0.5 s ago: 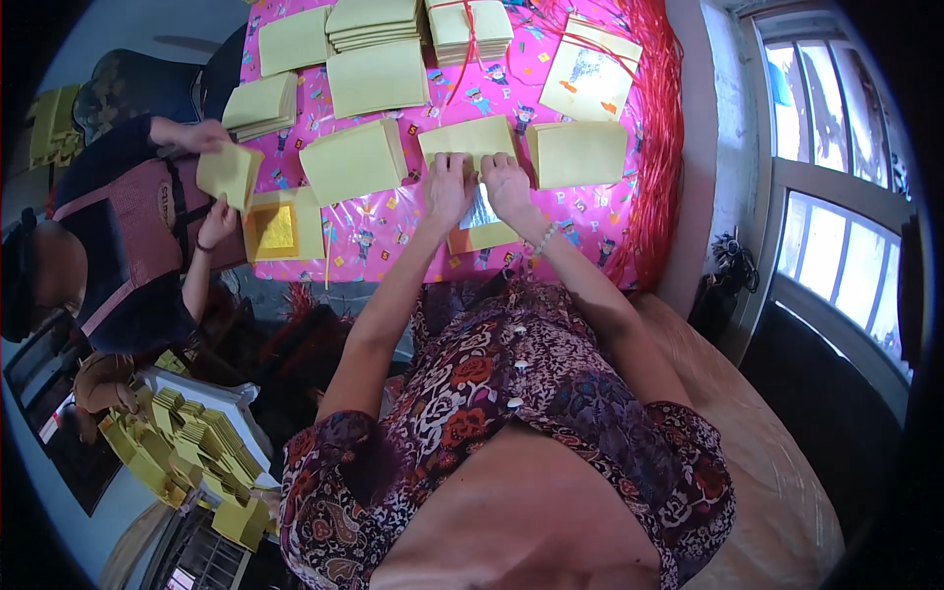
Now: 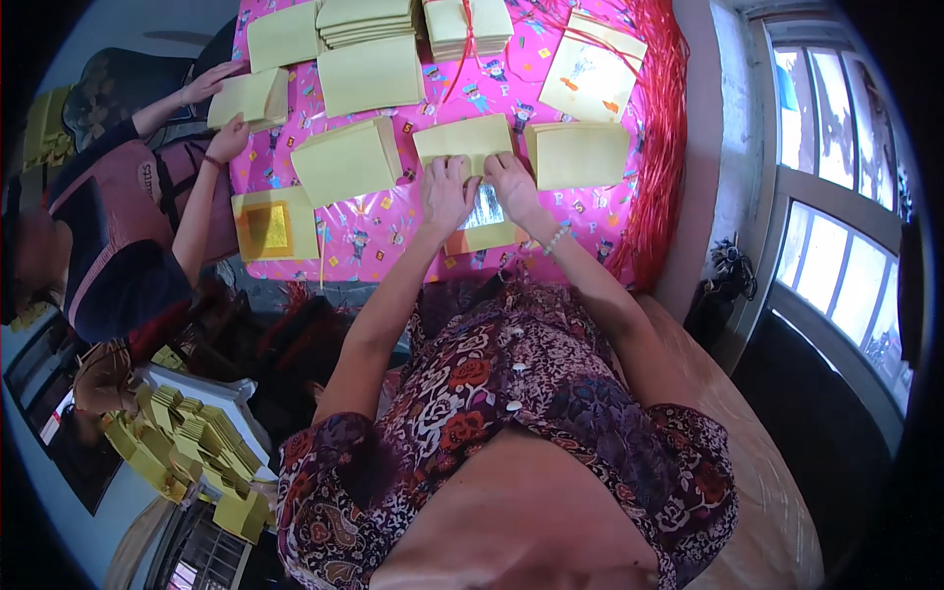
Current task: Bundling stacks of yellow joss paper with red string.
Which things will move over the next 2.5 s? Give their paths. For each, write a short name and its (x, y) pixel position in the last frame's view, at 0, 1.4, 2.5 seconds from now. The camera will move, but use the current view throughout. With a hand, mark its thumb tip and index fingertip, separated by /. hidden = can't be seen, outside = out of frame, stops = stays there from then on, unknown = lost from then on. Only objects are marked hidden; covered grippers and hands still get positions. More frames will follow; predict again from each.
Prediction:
folded yellow joss paper: (463, 143) (466, 146) (442, 134)
left hand: (476, 178)/(460, 160) (440, 184)/(441, 164) (417, 164)/(413, 155)
right hand: (487, 177)/(491, 171) (491, 172)/(492, 166) (469, 163)/(480, 139)

